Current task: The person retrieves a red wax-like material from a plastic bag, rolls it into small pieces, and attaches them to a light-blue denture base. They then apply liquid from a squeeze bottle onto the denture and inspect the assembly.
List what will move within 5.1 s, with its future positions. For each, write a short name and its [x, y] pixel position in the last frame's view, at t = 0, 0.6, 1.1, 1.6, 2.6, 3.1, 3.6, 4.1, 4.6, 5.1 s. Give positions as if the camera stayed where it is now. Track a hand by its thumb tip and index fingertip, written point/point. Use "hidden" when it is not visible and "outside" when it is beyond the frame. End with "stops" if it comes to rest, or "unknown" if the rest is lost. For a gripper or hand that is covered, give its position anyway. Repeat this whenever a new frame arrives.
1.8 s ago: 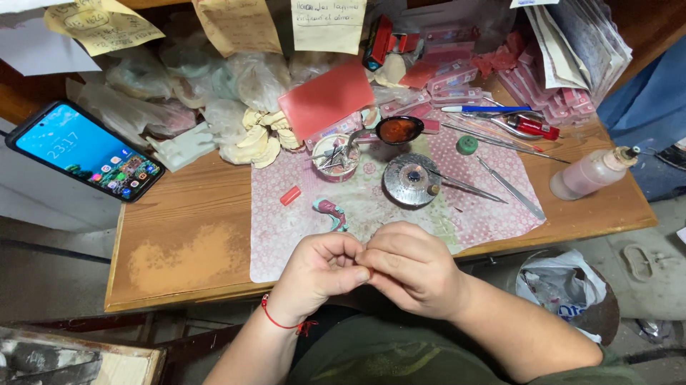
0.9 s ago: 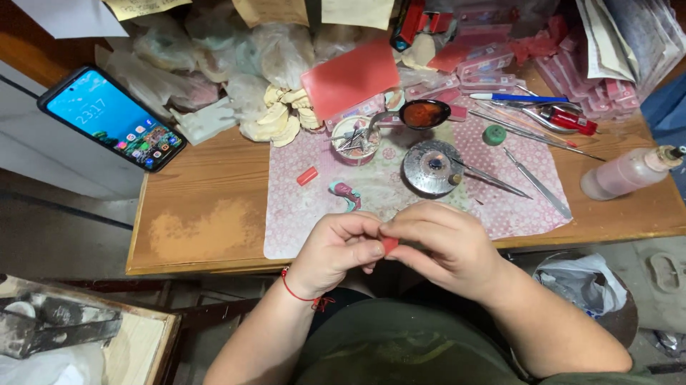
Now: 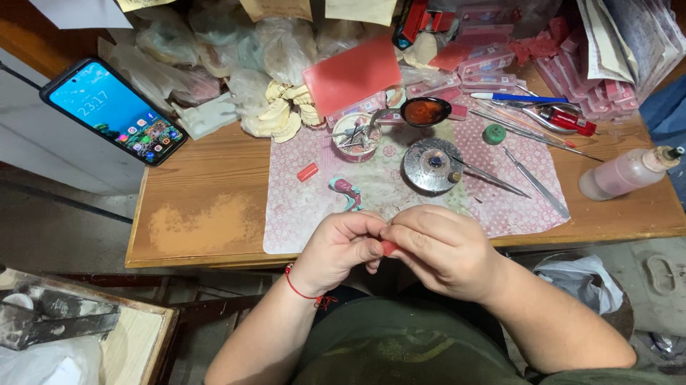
red wax roll: [389, 247] [393, 252] [393, 236] [392, 230] [394, 230] [394, 219] [390, 227] [395, 230] [403, 232] [444, 157]
left hand: [387, 246]/[392, 243] [390, 249]/[393, 245] [395, 250]/[390, 217] [388, 231]/[389, 221] [397, 231]/[392, 226] [395, 220]/[397, 209] [394, 225]/[397, 217] [400, 234]/[397, 226] [402, 230]/[398, 227] [341, 212]/[320, 211]
right hand: [385, 246]/[385, 236] [389, 252]/[388, 242] [394, 237]/[395, 226] [394, 231]/[389, 222] [399, 230]/[397, 222] [404, 219]/[400, 210] [402, 226]/[396, 217] [408, 234]/[401, 216] [409, 229]/[405, 223] [451, 161]/[457, 149]

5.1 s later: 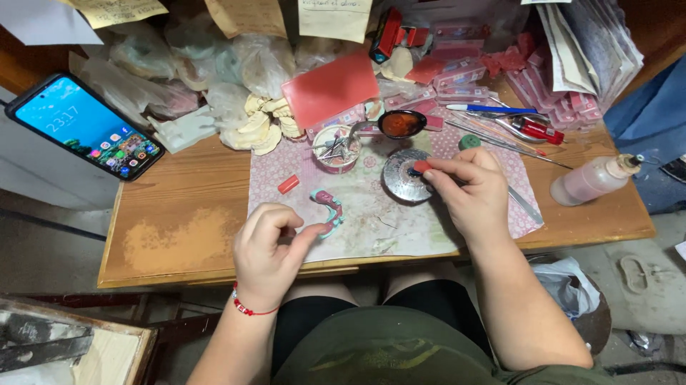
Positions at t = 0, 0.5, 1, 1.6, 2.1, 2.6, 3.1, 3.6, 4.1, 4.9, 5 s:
red wax roll: [421, 167] [426, 166] [338, 228] [326, 224] stops
light-blue and pink denture base: [331, 212] [329, 211] [321, 211] [319, 206] [319, 205] [318, 201] [319, 201] [320, 205] [322, 203] [325, 204] [330, 211]
left hand: [321, 224]/[300, 224] [303, 230]/[287, 226] [313, 239]/[301, 222] [319, 228]/[319, 223] [316, 231]/[315, 224] [317, 231]/[314, 229] [318, 232]/[315, 229] [322, 235]/[317, 222] [323, 227]/[320, 226] [325, 229]/[320, 224] [326, 235]/[320, 222]
right hand: [428, 171]/[434, 159] [427, 172]/[437, 157] [350, 222]/[345, 216] [331, 223]/[326, 217] [327, 227]/[323, 222] [324, 227]/[326, 224] [324, 228]/[326, 225] [328, 227]/[322, 214] [333, 228]/[325, 216] [336, 230]/[328, 212] [341, 231]/[330, 200]

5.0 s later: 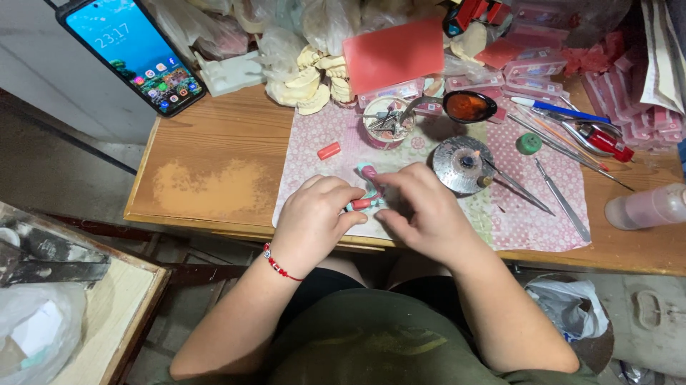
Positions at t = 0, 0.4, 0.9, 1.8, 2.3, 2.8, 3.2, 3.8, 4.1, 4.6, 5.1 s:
red wax roll: [361, 203] [347, 191] [347, 162] stops
red wax roll: [328, 151] [328, 151] [314, 138] [363, 190] [363, 189] [365, 188] [407, 209] [493, 220] [491, 219] [493, 216] [497, 217]
light-blue and pink denture base: [371, 189] [364, 200] [351, 183] [348, 184] stops
flat metal scalpel: [564, 202] [564, 202] [564, 202] [564, 202] [564, 202] [564, 202] [564, 202] [555, 185] [545, 193] [536, 226] [504, 228]
left hand: [363, 214]/[360, 199] [338, 199]/[351, 163] [311, 151]/[310, 140] [346, 205]/[345, 181] [356, 204]/[356, 179] [360, 194]/[362, 182] [400, 212]/[405, 203] [480, 227]/[478, 220] [480, 227]/[475, 220] [486, 225]/[472, 224] [491, 222]/[474, 226]
right hand: [380, 212]/[377, 178] [381, 211]/[381, 151] [356, 199]/[375, 144] [373, 188]/[367, 183] [373, 188]/[367, 182] [375, 187]/[368, 179] [411, 207]/[405, 201] [570, 204]/[567, 193] [563, 207]/[565, 196] [542, 241]/[549, 222] [520, 255]/[504, 234]

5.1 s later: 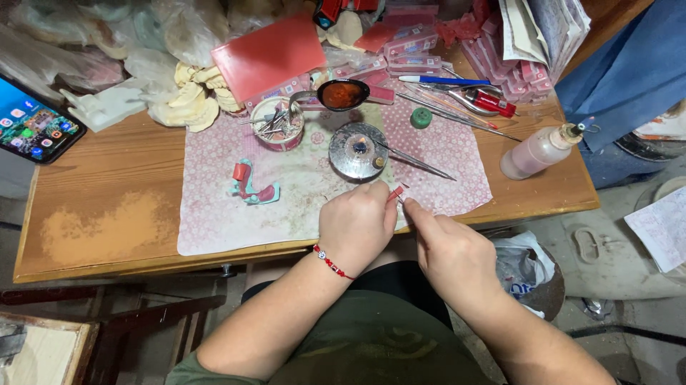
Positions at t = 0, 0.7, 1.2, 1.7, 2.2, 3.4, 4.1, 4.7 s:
red wax roll: [394, 194] [396, 195] [375, 206] [353, 211] [318, 211] [317, 207] [318, 207] [320, 201]
flat metal scalpel: [403, 202] [402, 202] [434, 180] [466, 159] stops
left hand: [392, 200]/[380, 206] [397, 201]/[384, 207] [375, 211]/[376, 204] [352, 214]/[353, 204] [323, 213]/[319, 209] [316, 203]/[319, 202] [317, 201]/[320, 201] [318, 202]/[316, 194]
right hand: [425, 224]/[406, 208] [426, 231]/[407, 207] [450, 187]/[453, 176] [370, 204]/[365, 205] [325, 206]/[321, 216] [325, 203]/[319, 211] [325, 202]/[322, 209] [339, 208]/[332, 188]

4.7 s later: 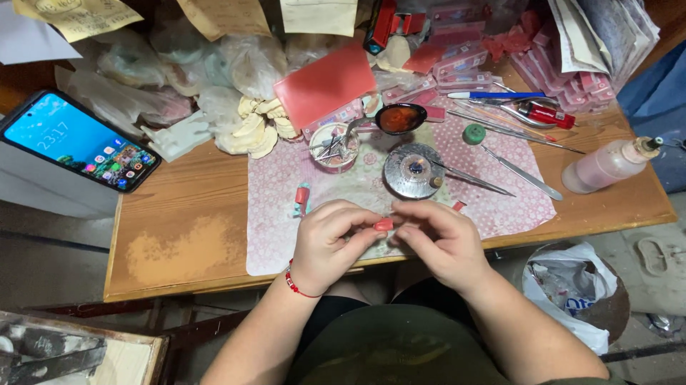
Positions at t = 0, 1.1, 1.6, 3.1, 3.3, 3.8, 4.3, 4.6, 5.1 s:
red wax roll: [383, 225] [393, 230] [392, 234] [322, 220] stops
light-blue and pink denture base: [301, 205] [301, 205] [301, 205] [315, 212] [315, 211] [313, 210] [310, 212] stops
left hand: [383, 227]/[381, 218] [390, 235]/[388, 221] [390, 234]/[389, 223] [312, 236]/[279, 166] [312, 235]/[279, 167] [311, 234]/[284, 167] [312, 236]/[281, 166] [310, 235]/[275, 164] [311, 236]/[276, 162]
right hand: [400, 230]/[392, 211] [398, 237]/[390, 224] [397, 234]/[394, 223] [327, 220]/[323, 215] [325, 217]/[323, 214] [324, 217]/[324, 212] [326, 223]/[324, 214] [316, 227]/[312, 212] [313, 225]/[314, 218]

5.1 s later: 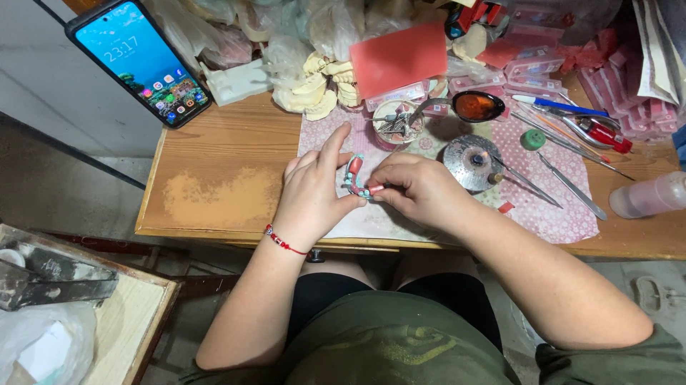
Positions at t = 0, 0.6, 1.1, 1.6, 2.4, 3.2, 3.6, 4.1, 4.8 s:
red wax roll: [355, 165] [357, 166] [337, 177] stops
red wax roll: [376, 189] [377, 190] [368, 171] [366, 169] [365, 166] [371, 169] stops
small red wax offcut: [505, 207] [505, 207] [473, 210] [439, 213] hidden [420, 226] [435, 233] [440, 229] [448, 223]
left hand: [362, 206]/[346, 125] [363, 208]/[346, 125] [362, 203]/[322, 133] [352, 210]/[319, 146] [348, 205]/[321, 140] [435, 231]/[436, 218] [461, 232]/[461, 227] [478, 236]/[463, 224] [463, 231]/[470, 220]
right hand: [369, 196]/[371, 189] [370, 197]/[371, 190] [484, 210]/[481, 198] [443, 217]/[442, 208] [368, 190]/[364, 185] [426, 229]/[419, 224] [438, 234]/[434, 230] [442, 235]/[434, 234] [459, 224]/[463, 206]

